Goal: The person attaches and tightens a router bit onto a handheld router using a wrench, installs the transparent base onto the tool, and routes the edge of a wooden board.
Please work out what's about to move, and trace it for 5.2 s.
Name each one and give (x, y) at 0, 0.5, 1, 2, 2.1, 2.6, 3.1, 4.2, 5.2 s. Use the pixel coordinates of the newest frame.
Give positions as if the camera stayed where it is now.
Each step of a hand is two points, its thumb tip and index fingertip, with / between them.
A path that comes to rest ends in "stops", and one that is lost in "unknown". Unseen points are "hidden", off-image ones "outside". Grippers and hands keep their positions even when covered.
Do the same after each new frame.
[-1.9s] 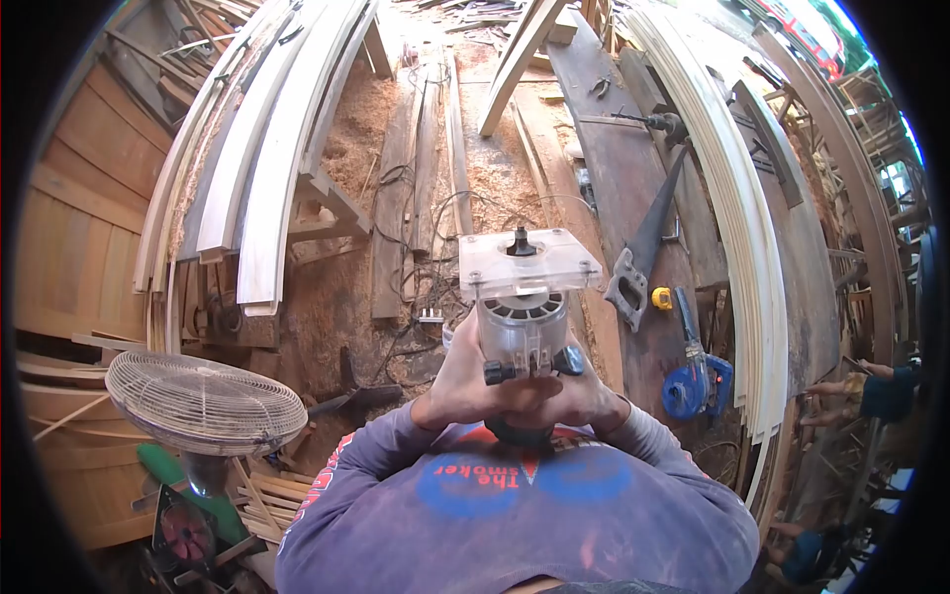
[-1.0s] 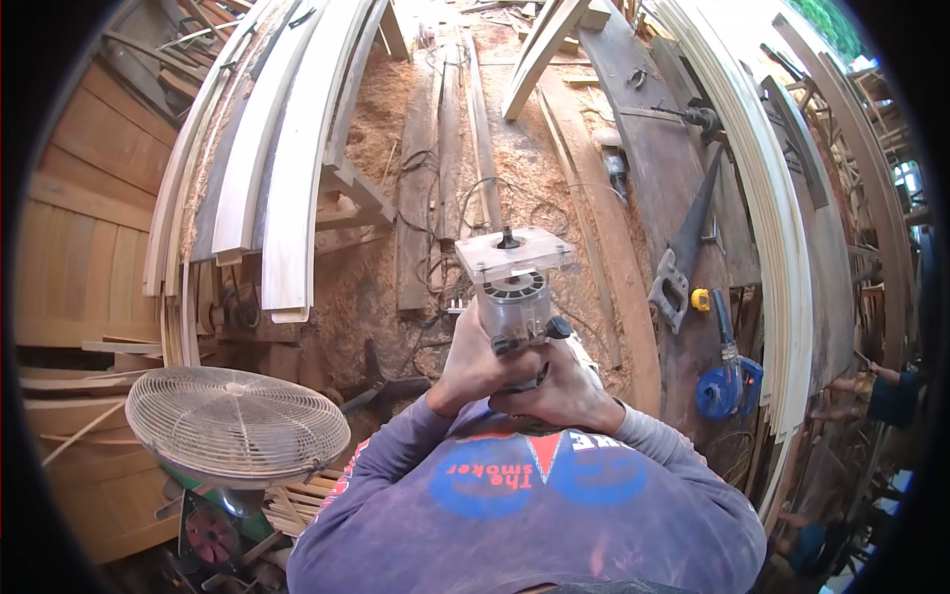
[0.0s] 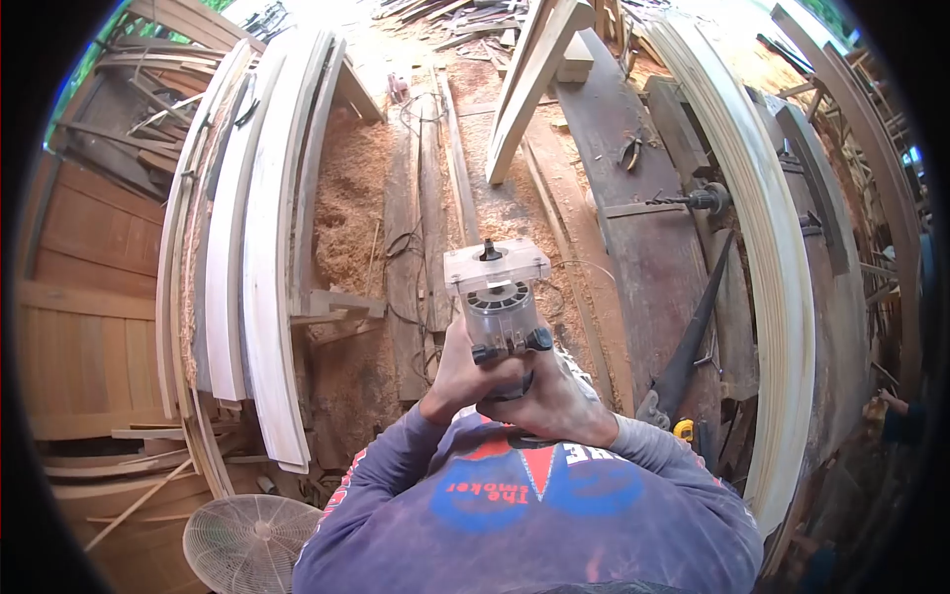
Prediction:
teal and silver trim router with clear base: (500, 318) (543, 257) (475, 225) (256, 205) (251, 198) (226, 199) (221, 219) (237, 168) (247, 201)
left hand: (527, 360)/(525, 314) (570, 276)/(564, 242) (466, 191)/(488, 202) (227, 209)/(245, 204) (227, 202)/(241, 201) (220, 185)/(219, 208) (209, 187)/(211, 234) (228, 143)/(224, 182) (211, 201)/(223, 209)
right hand: (489, 407)/(509, 334) (584, 289)/(597, 228) (500, 199)/(498, 188) (237, 195)/(243, 195) (230, 190)/(244, 189) (210, 194)/(226, 190) (227, 210)/(234, 219) (242, 157)/(247, 163) (231, 210)/(239, 211)

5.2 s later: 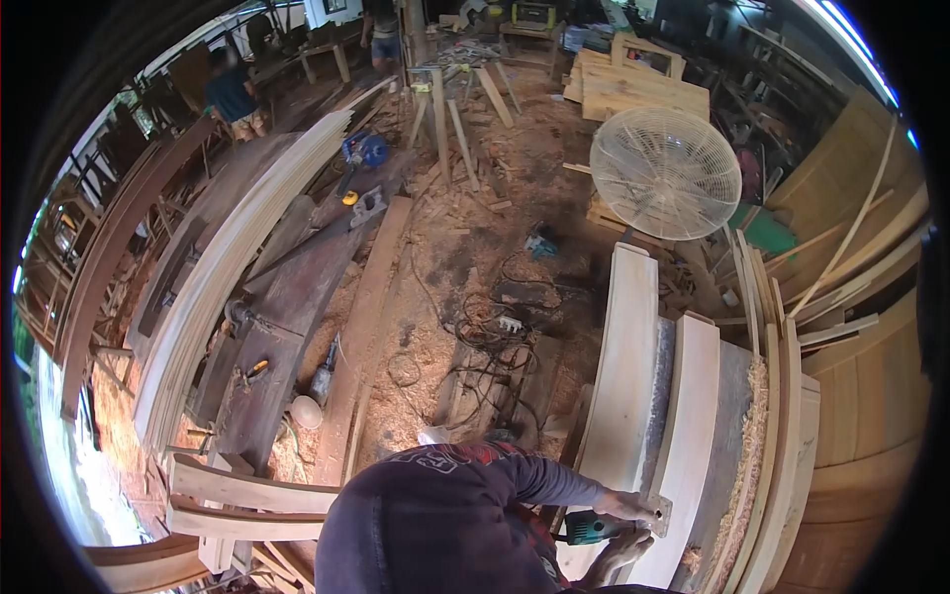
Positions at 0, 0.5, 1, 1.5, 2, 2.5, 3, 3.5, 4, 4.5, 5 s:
teal and silver trim router with clear base: (612, 523) (603, 505) (603, 515) (604, 511) (605, 509) (610, 507) (618, 503) (613, 503) (611, 494) (610, 479) (609, 485)
left hand: (654, 522)/(645, 518) (623, 500)/(623, 486) (635, 511)/(639, 499) (623, 498)/(620, 491) (612, 501)/(620, 487) (613, 494)/(620, 482) (608, 489)/(622, 475) (612, 489)/(618, 476) (582, 523)/(583, 476) (580, 496)/(574, 500) (513, 527)/(509, 537)
right hand: (642, 526)/(634, 525) (642, 506)/(633, 506) (626, 531)/(622, 525) (630, 522)/(626, 519) (631, 515)/(620, 514) (633, 511)/(629, 512) (638, 500)/(633, 499) (634, 499)/(629, 496) (617, 494)/(618, 494) (538, 515)/(533, 512) (574, 517)/(562, 517)

